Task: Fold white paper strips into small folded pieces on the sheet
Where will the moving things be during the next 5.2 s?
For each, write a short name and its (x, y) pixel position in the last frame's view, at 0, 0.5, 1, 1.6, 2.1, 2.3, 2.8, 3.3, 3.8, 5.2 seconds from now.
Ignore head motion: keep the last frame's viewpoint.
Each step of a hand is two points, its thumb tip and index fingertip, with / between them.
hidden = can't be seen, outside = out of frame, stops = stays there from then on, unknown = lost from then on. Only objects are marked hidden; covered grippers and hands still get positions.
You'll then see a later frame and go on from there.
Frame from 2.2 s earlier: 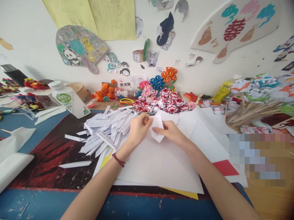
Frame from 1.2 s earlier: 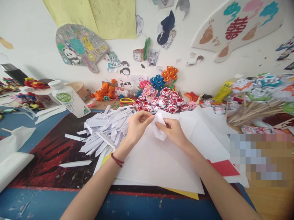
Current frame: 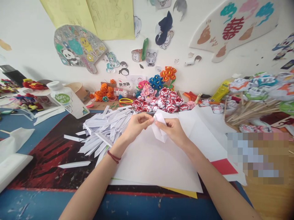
small folded white paper: (159, 127) (160, 128) (160, 129) (159, 129) (159, 129) (159, 129) (159, 131) (160, 132) (162, 130) (155, 110)
left hand: (156, 120)/(154, 123) (156, 119)/(155, 121) (156, 118)/(154, 120) (156, 119)/(154, 122) (155, 118)/(154, 122) (155, 119)/(155, 122) (154, 118)/(153, 121) (155, 119)/(155, 122) (154, 122)/(154, 125) (149, 113)/(146, 115)
right hand: (156, 122)/(162, 131) (157, 123)/(162, 131) (156, 124)/(162, 132) (155, 125)/(158, 131) (154, 125)/(155, 129) (155, 124)/(156, 129) (155, 126)/(160, 132) (155, 124)/(156, 127) (158, 121)/(159, 124) (156, 122)/(152, 122)

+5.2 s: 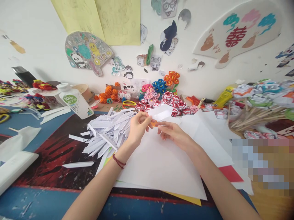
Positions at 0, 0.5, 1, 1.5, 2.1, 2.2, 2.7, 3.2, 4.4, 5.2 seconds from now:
left hand: (154, 116)/(150, 118) (159, 123)/(156, 126) (158, 128)/(160, 128) (158, 129)/(159, 131) (158, 126)/(156, 126) (158, 125)/(156, 126) (158, 124)/(159, 121) (159, 123)/(157, 122) (161, 124)/(158, 120) (157, 122)/(156, 127)
right hand: (160, 125)/(156, 125) (162, 123)/(159, 124) (164, 122)/(166, 129) (163, 123)/(166, 130) (160, 126)/(161, 129) stops

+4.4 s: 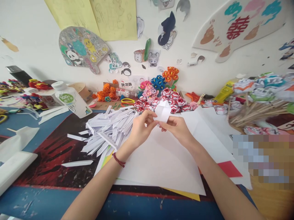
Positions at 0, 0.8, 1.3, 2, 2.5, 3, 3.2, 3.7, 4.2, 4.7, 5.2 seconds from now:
small folded white paper: (162, 112) (161, 115) (163, 114) (164, 114) (164, 113) (164, 117) (166, 119) (166, 120) (167, 120) (167, 120) (174, 115)
left hand: (159, 121)/(156, 118) (155, 119)/(154, 124) (157, 119)/(155, 123) (156, 119)/(155, 123) (157, 120)/(154, 122) (156, 119)/(154, 123) (157, 120)/(155, 124) (155, 121)/(154, 124) (154, 122)/(153, 125) (154, 123)/(153, 125) (160, 125)/(159, 129)
right hand: (159, 123)/(159, 123) (160, 125)/(159, 125) (160, 124)/(160, 123) (160, 123)/(159, 123) (159, 122)/(159, 123) (158, 124)/(158, 125) (158, 125)/(158, 122) (157, 125)/(158, 122) (156, 126)/(157, 123) (156, 126)/(158, 123) (166, 118)/(169, 117)

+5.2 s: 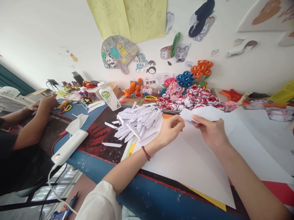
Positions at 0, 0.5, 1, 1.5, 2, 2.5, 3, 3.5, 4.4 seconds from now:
small folded white paper: (202, 114) (191, 116) (184, 118) (179, 129) (178, 134) stops
left hand: (184, 123)/(183, 127) (181, 118)/(179, 121) (176, 118)/(174, 120) (174, 129)/(173, 126) (172, 131)/(174, 130) (172, 131)/(173, 131) (171, 129)/(174, 131) (171, 129)/(174, 131) (174, 132)/(174, 132)
right hand: (192, 117)/(196, 116) (182, 121)/(184, 124) (191, 112)/(188, 114) (185, 126)/(186, 127) (183, 136)/(190, 137) (187, 133)/(184, 130) (188, 132)/(184, 132) stops

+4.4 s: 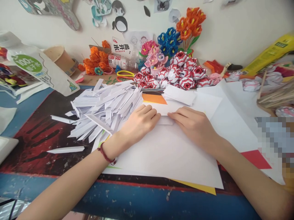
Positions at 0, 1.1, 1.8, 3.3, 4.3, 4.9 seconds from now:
small folded white paper: (164, 120) (165, 122) (164, 121) (164, 118) (165, 125) (169, 130)
left hand: (158, 118)/(157, 118) (157, 120)/(155, 122) (158, 121)/(155, 122) (162, 116)/(161, 117) (157, 115)/(157, 119) (164, 122)/(164, 124)
right hand: (175, 117)/(170, 117) (174, 119)/(169, 120) (172, 120)/(171, 124) (167, 118)/(167, 121) (171, 120)/(169, 121) (169, 122)/(167, 126)

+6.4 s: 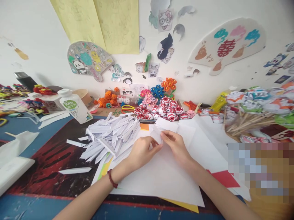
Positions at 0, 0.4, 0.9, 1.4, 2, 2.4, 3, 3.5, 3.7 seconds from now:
small folded white paper: (157, 136) (155, 136) (155, 143) (156, 145) stops
left hand: (160, 146)/(156, 147) (148, 137)/(148, 140) (148, 143)/(150, 142) (150, 143)/(154, 143) (150, 142)/(153, 145) (154, 145)/(153, 146) (153, 146)/(154, 145) (153, 147)/(151, 148) (153, 148)/(151, 148)
right hand: (162, 133)/(160, 135) (161, 137)/(160, 135) (161, 145)/(160, 141) (162, 143)/(160, 143) (164, 143)/(161, 146) (163, 143)/(161, 146) (162, 142)/(160, 144) (162, 144)/(162, 147) (162, 144)/(162, 148)

